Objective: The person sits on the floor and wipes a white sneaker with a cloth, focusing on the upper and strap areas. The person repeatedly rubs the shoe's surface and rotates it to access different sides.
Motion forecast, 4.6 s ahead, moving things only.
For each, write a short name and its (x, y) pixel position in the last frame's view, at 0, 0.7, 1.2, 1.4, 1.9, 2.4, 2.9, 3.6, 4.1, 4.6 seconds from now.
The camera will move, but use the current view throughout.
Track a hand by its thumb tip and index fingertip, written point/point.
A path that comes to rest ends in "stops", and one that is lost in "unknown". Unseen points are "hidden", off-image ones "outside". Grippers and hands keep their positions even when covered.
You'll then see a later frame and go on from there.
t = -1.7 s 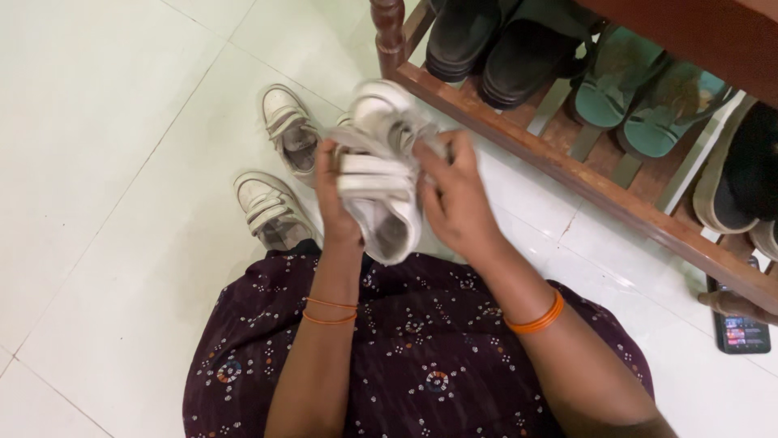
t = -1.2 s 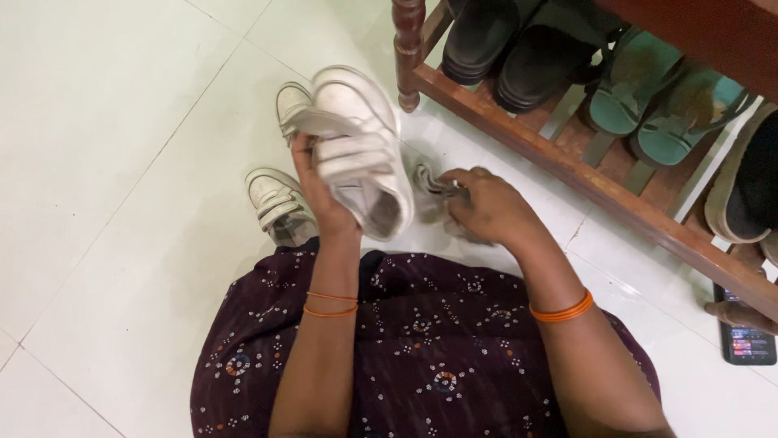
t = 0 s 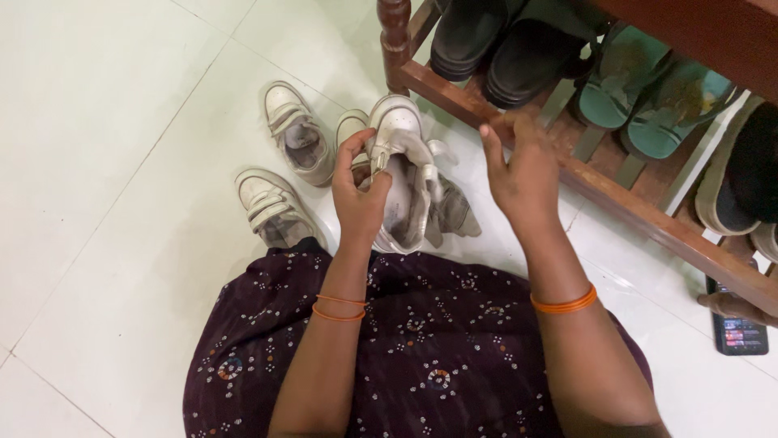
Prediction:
white velcro-strap sneaker: (399, 173) (392, 173) (384, 170) (387, 169) (401, 168) (393, 162) (370, 164) (337, 156) (323, 154) (432, 196)
grey wiping cloth: (453, 209) (453, 209) (453, 209) (453, 209) (453, 209) (453, 209) (445, 242) (348, 166) (389, 171) (456, 97)
left hand: (383, 175)/(373, 133) (379, 172)/(371, 132) (371, 168)/(360, 129) (370, 166)/(360, 127) (384, 158)/(361, 129) (391, 162)/(395, 148) (354, 152)/(362, 141) (335, 162)/(340, 149) (277, 163)/(313, 128) (407, 176)/(437, 182)
right hand: (482, 125)/(495, 125) (433, 187)/(414, 170) (402, 214)/(395, 207) (400, 214)/(400, 166) (425, 186)/(424, 172) (434, 179)/(439, 153) (444, 239)/(434, 216) (381, 216)/(365, 196) (408, 201)/(410, 177) (471, 133)/(468, 110)

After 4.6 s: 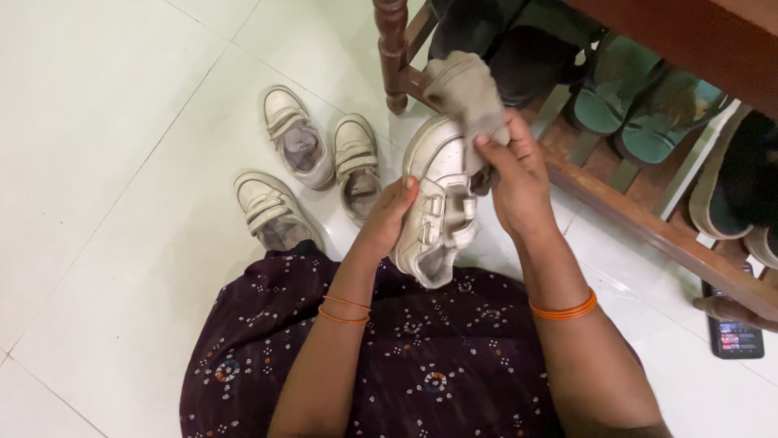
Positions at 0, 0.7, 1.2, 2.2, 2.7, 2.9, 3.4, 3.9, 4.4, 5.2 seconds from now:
white velcro-strap sneaker: (435, 201) (374, 164) (340, 158) (404, 176) (406, 176) (396, 171) (400, 170) (404, 174) (404, 170) (411, 172)
grey wiping cloth: (468, 103) (420, 124) (415, 143) (468, 229) stops
left hand: (412, 180)/(440, 187) (326, 163)/(376, 146) (299, 166)/(324, 143) (375, 173)/(407, 164) (386, 165)/(393, 168) (375, 158)/(392, 163) (390, 164)/(391, 154) (391, 160)/(394, 163) (400, 160)/(388, 147) (407, 163)/(391, 148)
right hand: (476, 139)/(474, 117) (429, 176)/(421, 150) (427, 180)/(431, 144) (458, 148)/(445, 167) (499, 127)/(504, 161) (484, 143)/(495, 164) (460, 169)/(455, 139) (443, 167)/(425, 164) (428, 187)/(428, 162) (426, 190)/(439, 176)

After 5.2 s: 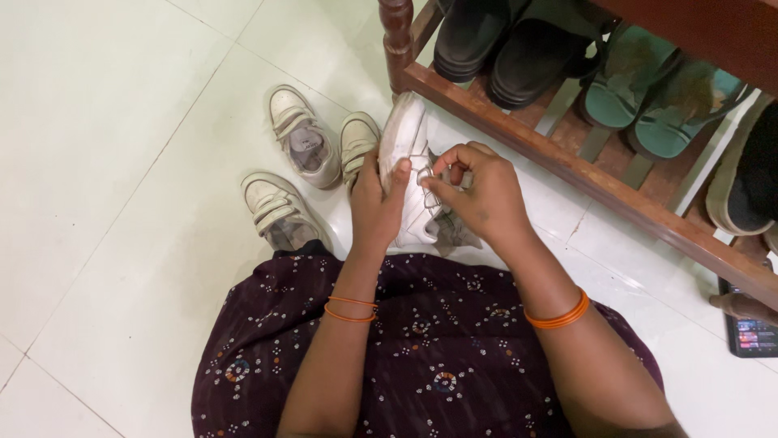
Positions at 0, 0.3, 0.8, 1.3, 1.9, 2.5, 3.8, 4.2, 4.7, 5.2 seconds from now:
white velcro-strap sneaker: (410, 170) (408, 175) (418, 181) (427, 191) (429, 192) (419, 184) (417, 183) (421, 184) (423, 177) (401, 161)
left hand: (406, 161)/(390, 147) (394, 163)/(413, 167) (402, 177)/(424, 169) (418, 185)/(428, 171) (425, 186)/(432, 170) (401, 170)/(428, 170) (385, 165)/(417, 162) (381, 169)/(416, 164) (393, 166)/(425, 159) (370, 168)/(412, 162)
right hand: (425, 188)/(437, 174) (433, 208)/(430, 165) (475, 151)/(454, 155) (461, 176)/(454, 168) (449, 189)/(445, 180) (458, 182)/(453, 162) (461, 188)/(449, 163) (450, 195)/(441, 169) (445, 195)/(422, 157) (385, 218)/(376, 187)

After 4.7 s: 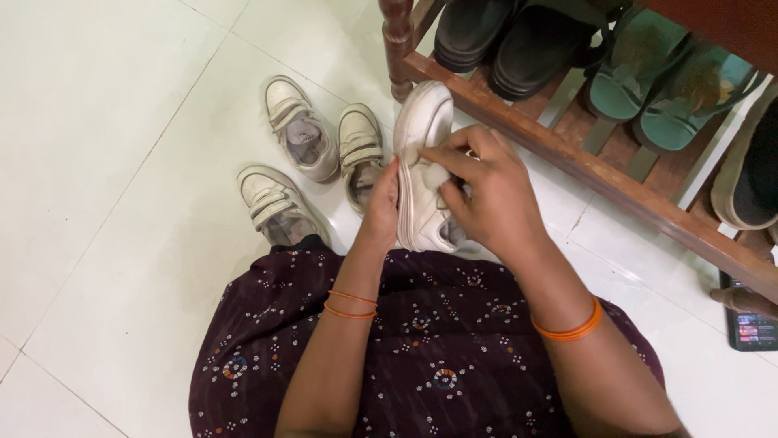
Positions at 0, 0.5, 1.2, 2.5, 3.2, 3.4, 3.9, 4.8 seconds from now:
white velcro-strap sneaker: (423, 170) (401, 153) (397, 164) (417, 172) (431, 180) (429, 177) (419, 172) (409, 169)
left hand: (392, 159)/(425, 151) (369, 160)/(412, 155) (363, 157)/(397, 144) (380, 154)/(421, 151) (408, 183)/(422, 161) (409, 169)/(431, 171) (406, 162)/(429, 165) (399, 158)/(425, 166)
right hand: (446, 188)/(423, 150) (385, 212)/(376, 180) (439, 167)/(444, 155) (454, 168)/(457, 170) (438, 164)/(436, 181) (445, 153)/(438, 164) (457, 174)/(468, 172) (434, 200)/(438, 162)

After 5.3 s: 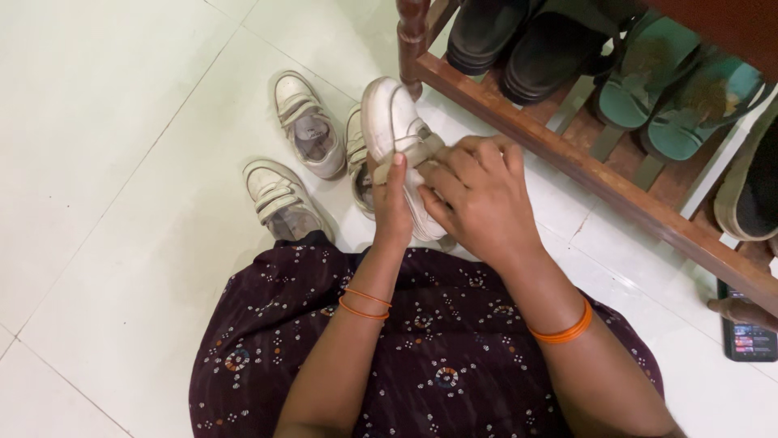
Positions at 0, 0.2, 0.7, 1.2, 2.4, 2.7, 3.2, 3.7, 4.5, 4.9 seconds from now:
white velcro-strap sneaker: (401, 158) (395, 158) (402, 161) (393, 155) (399, 162) (400, 166) (403, 159) (405, 164) (380, 151) (470, 192)
grey wiping cloth: (487, 217) (487, 217) (487, 217) (487, 217) (487, 217) (490, 216) (424, 103) (506, 101) (489, 193) (492, 180)
left hand: (397, 157)/(396, 137) (386, 151)/(402, 147) (384, 154)/(406, 148) (379, 152)/(402, 140) (352, 151)/(413, 137) (355, 157)/(417, 143) (382, 158)/(409, 147) (390, 154)/(409, 138) (330, 138)/(362, 121) (430, 156)/(459, 160)
right hand: (424, 190)/(427, 171) (431, 184)/(444, 163) (452, 172)/(431, 151) (416, 197)/(406, 175) (467, 154)/(465, 146) (428, 235)/(433, 194) (430, 173)/(439, 124) (443, 146)/(436, 101) (451, 176)/(448, 137) unknown

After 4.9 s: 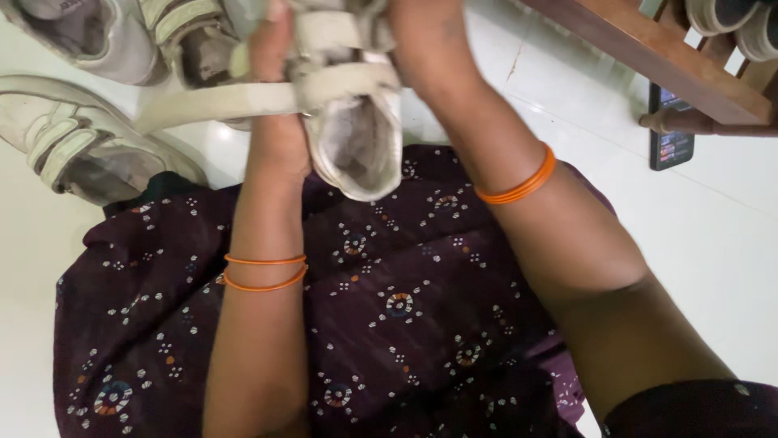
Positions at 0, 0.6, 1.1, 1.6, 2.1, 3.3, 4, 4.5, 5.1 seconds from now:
white velcro-strap sneaker: (343, 73) (293, 73) (199, 28) (153, 39) (272, 55) (124, 35) (129, 47) (221, 55) (283, 70)
grey wiping cloth: (326, 44) (333, 17) outside outside outside outside outside outside (343, 26)
left hand: (264, 27)/(314, 25) (212, 38)/(253, 25) (109, 31)/outside (71, 47)/(147, 10) (169, 29)/(229, 10) (33, 46)/(112, 21) (40, 37)/(120, 18) (135, 31)/(206, 28) (193, 38)/(259, 46)

